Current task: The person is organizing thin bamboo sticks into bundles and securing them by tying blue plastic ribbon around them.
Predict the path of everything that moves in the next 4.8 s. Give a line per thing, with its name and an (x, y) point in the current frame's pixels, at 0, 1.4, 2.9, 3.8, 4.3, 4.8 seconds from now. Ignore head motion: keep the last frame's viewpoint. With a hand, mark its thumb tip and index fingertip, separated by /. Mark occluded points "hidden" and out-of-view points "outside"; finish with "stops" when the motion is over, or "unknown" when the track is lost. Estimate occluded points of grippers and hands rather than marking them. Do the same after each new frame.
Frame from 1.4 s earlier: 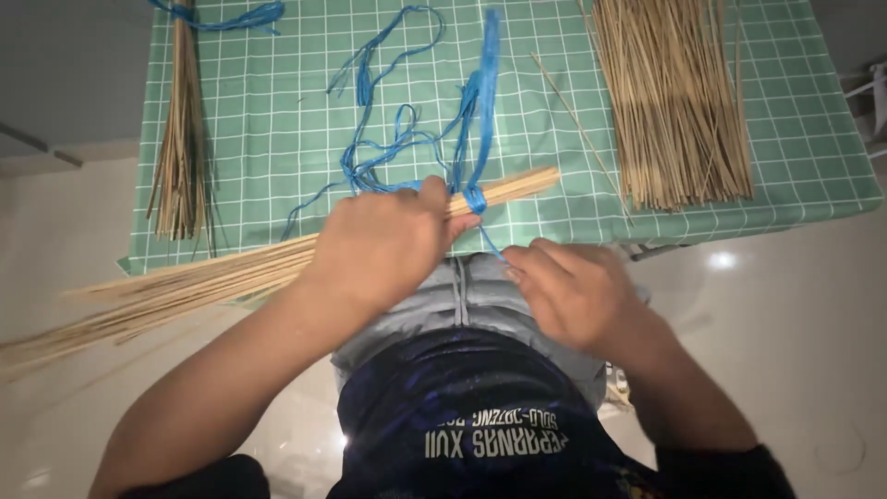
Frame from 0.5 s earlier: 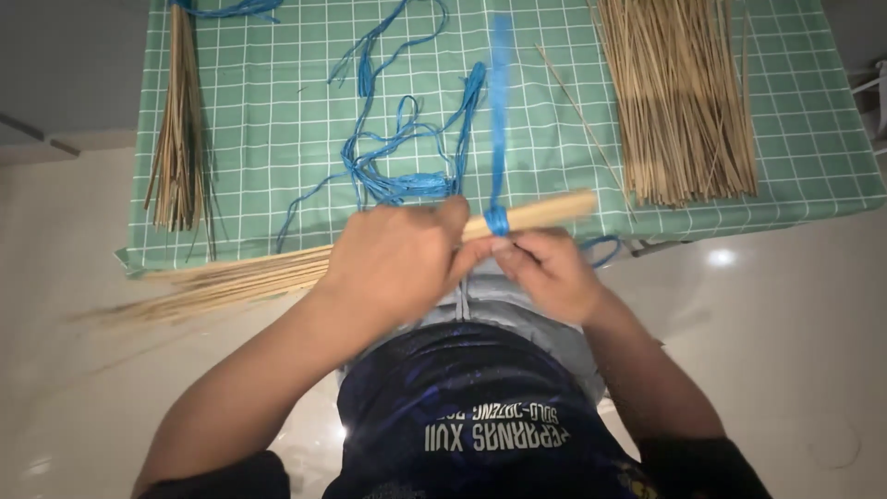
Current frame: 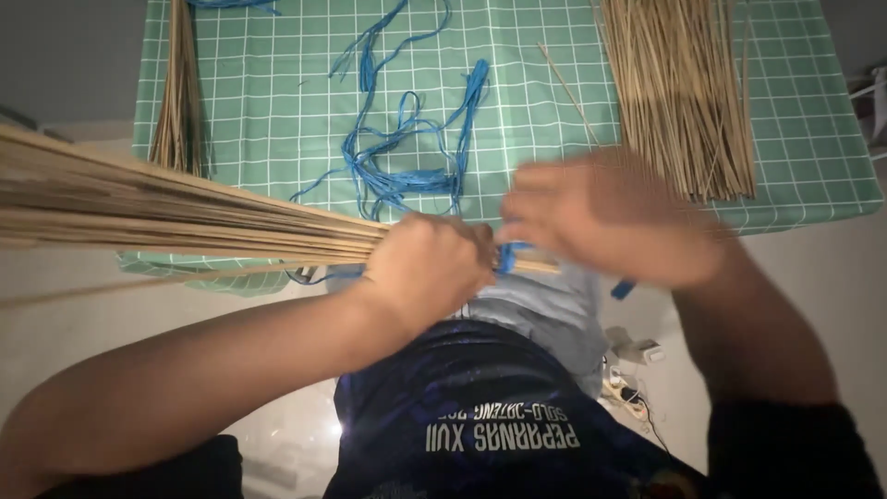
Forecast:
tied bundle of bamboo sticks: (263, 229) (261, 242) (252, 213) (411, 265) (417, 281) (426, 303)
blue plastic ribbon: (506, 258) (511, 253) (513, 256) (499, 171) (505, 184) (495, 186)
left hand: (468, 250)/(464, 253) (480, 249)/(460, 237) (490, 266)/(475, 236) (474, 208)/(477, 195) (489, 224)/(486, 179) (486, 221)/(480, 175)
right hand: (512, 230)/(523, 214) (521, 201)/(517, 195) (528, 194)/(519, 192) (525, 220)/(519, 217) (526, 212)/(521, 212) (519, 187)/(522, 204)

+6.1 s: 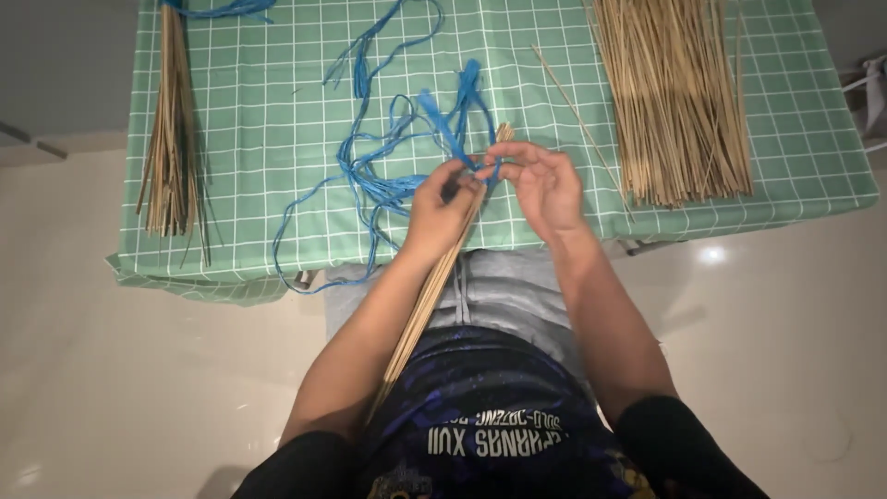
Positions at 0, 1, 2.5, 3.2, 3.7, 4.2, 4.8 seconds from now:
tied bundle of bamboo sticks: (434, 288) (433, 282) (434, 270) (444, 259) (457, 263) (355, 199) (404, 77)
blue plastic ribbon: (478, 166) (473, 166) (472, 166) (485, 165) (539, 171) (519, 207) (474, 219)
left hand: (479, 186)/(474, 166) (473, 173)/(477, 181) (462, 169)/(472, 181) (427, 152)/(443, 162) (464, 281)/(472, 247) (362, 208)/(392, 137) (462, 183)/(479, 171)
right hand: (544, 146)/(496, 145) (482, 176)/(478, 171) (478, 180)/(488, 184) (526, 185)/(539, 208) (597, 151)/(591, 141) (537, 216)/(541, 201) (468, 240)/(480, 232)

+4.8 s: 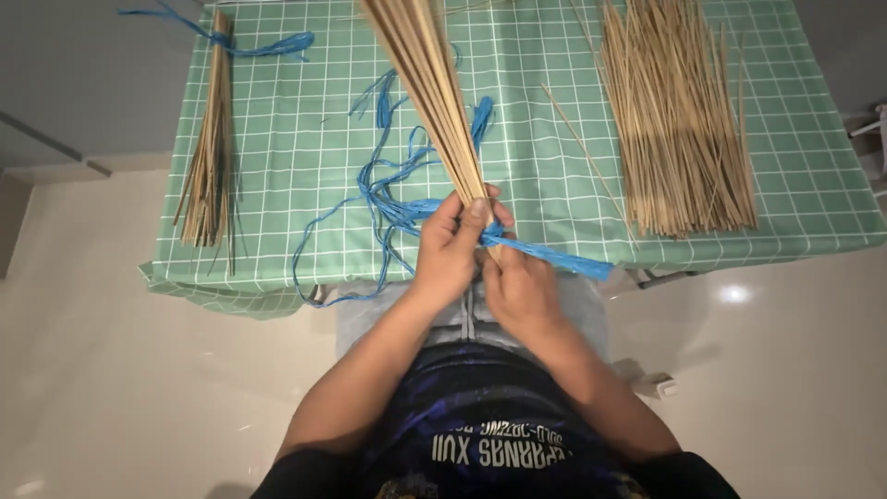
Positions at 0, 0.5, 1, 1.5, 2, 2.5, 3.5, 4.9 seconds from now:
tied bundle of bamboo sticks: (437, 104) (479, 113) (472, 114) (325, 203) (353, 194) (243, 129) (253, 150) (253, 150)
blue plastic ribbon: (493, 234) (495, 247) (489, 248) (505, 260) (456, 113) (254, 40) (265, 42) (265, 42)
left hand: (483, 202)/(499, 192) (492, 226)/(503, 210) (490, 227)/(489, 218) (341, 192)/(339, 145) (273, 282)/(279, 239) (254, 191)/(228, 148) (426, 232)/(407, 201) (441, 243)/(427, 214)
right hand: (484, 257)/(496, 251) (479, 260)/(475, 283) (486, 259)/(487, 293) (528, 282)/(534, 286) (581, 220)/(610, 182) (566, 258)/(571, 241) (663, 175)/(701, 171) (678, 183)/(690, 170)

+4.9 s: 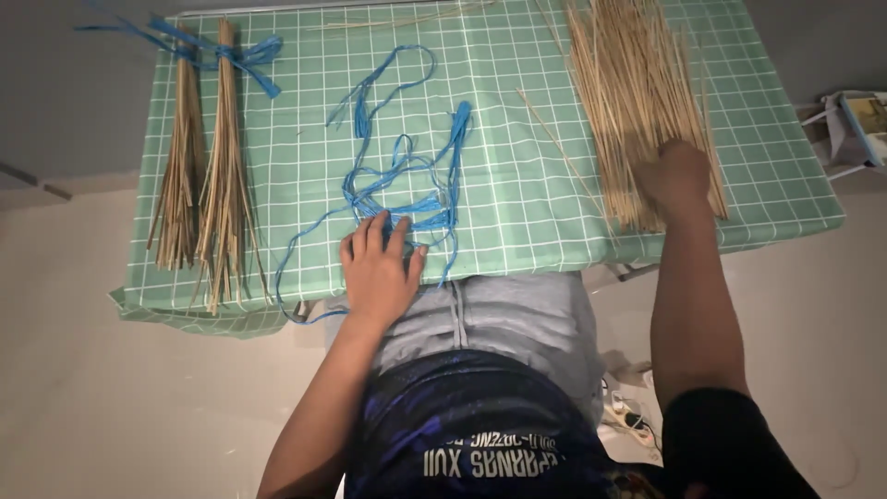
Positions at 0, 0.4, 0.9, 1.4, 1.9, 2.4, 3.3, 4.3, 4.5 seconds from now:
untied bunch of bamboo sticks: (676, 97) (677, 88) (696, 64) (551, 64) (512, 76) (515, 94) (492, 101) (544, 76) (500, 69)
left hand: (424, 248)/(407, 220) (423, 251)/(405, 225) (422, 254)/(404, 224) (495, 167)/(444, 91) (547, 131)/(534, 142) (528, 160)/(520, 176) (511, 169)/(510, 199) (526, 167)/(519, 195) (514, 133)/(515, 163)
right hand: (650, 170)/(661, 157) (667, 158)/(682, 145) (689, 124)/(689, 130) (541, 150)/(536, 139) (464, 191)/(456, 168) (451, 210)/(455, 175) (642, 179)/(647, 180) (690, 156)/(698, 150) (625, 152)/(625, 156)

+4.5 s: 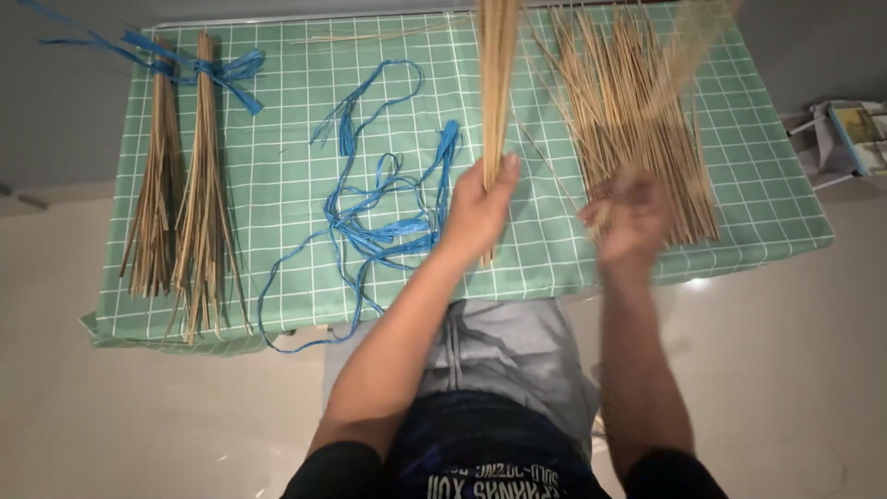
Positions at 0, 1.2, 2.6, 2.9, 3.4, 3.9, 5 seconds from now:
untied bunch of bamboo sticks: (496, 97) (472, 99) (495, 101) (496, 103) (492, 104) (487, 103) (462, 110)
left hand: (510, 159)/(512, 188) (520, 138)/(506, 172) (514, 166)/(503, 199) (513, 166)/(503, 201) (511, 166)/(500, 199) (508, 174)/(502, 199) (493, 141)/(513, 165)
right hand: (621, 177)/(621, 181) (467, 212)/(491, 169) (648, 192)/(645, 200) (657, 177)/(657, 178) (674, 164)/(677, 167) (676, 163)/(676, 163) (480, 225)/(498, 192)

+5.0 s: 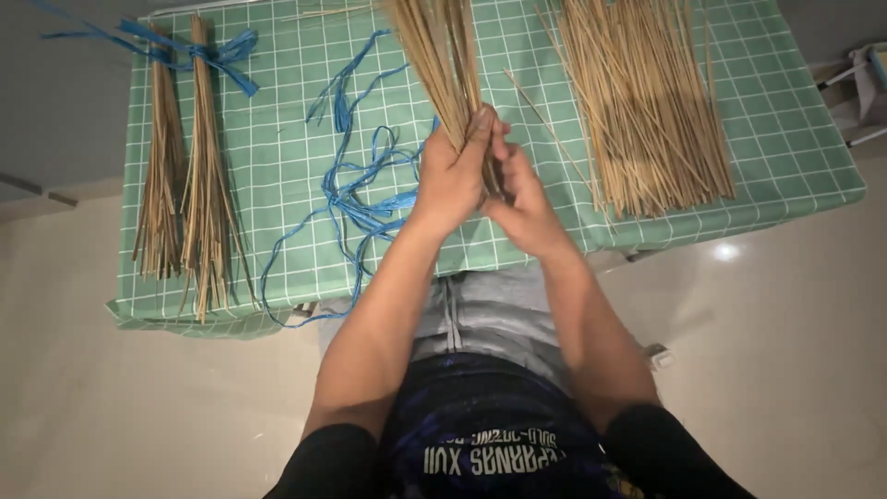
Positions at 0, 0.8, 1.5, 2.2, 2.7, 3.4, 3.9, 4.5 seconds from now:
untied bunch of bamboo sticks: (449, 80) (474, 87) (482, 86) (423, 84) (234, 130) (246, 345) (302, 344) (336, 348)
blue plastic ribbon: (374, 168) (374, 168) (374, 168) (374, 168) (374, 168) (374, 168) (374, 168) (411, 106)
left hand: (482, 111)/(506, 136) (524, 125)/(512, 94) (533, 113)/(527, 106) (486, 118)/(487, 144) (382, 177)/(404, 219) (432, 302)/(425, 252) (327, 268)/(346, 286) (351, 260)/(373, 283)
right hand: (476, 202)/(492, 167) (414, 216)/(434, 170) (429, 209)/(450, 189) (441, 217)/(461, 220) (438, 270)/(450, 265) (450, 278)/(457, 282) (445, 163)/(447, 146) (434, 114)/(431, 118)

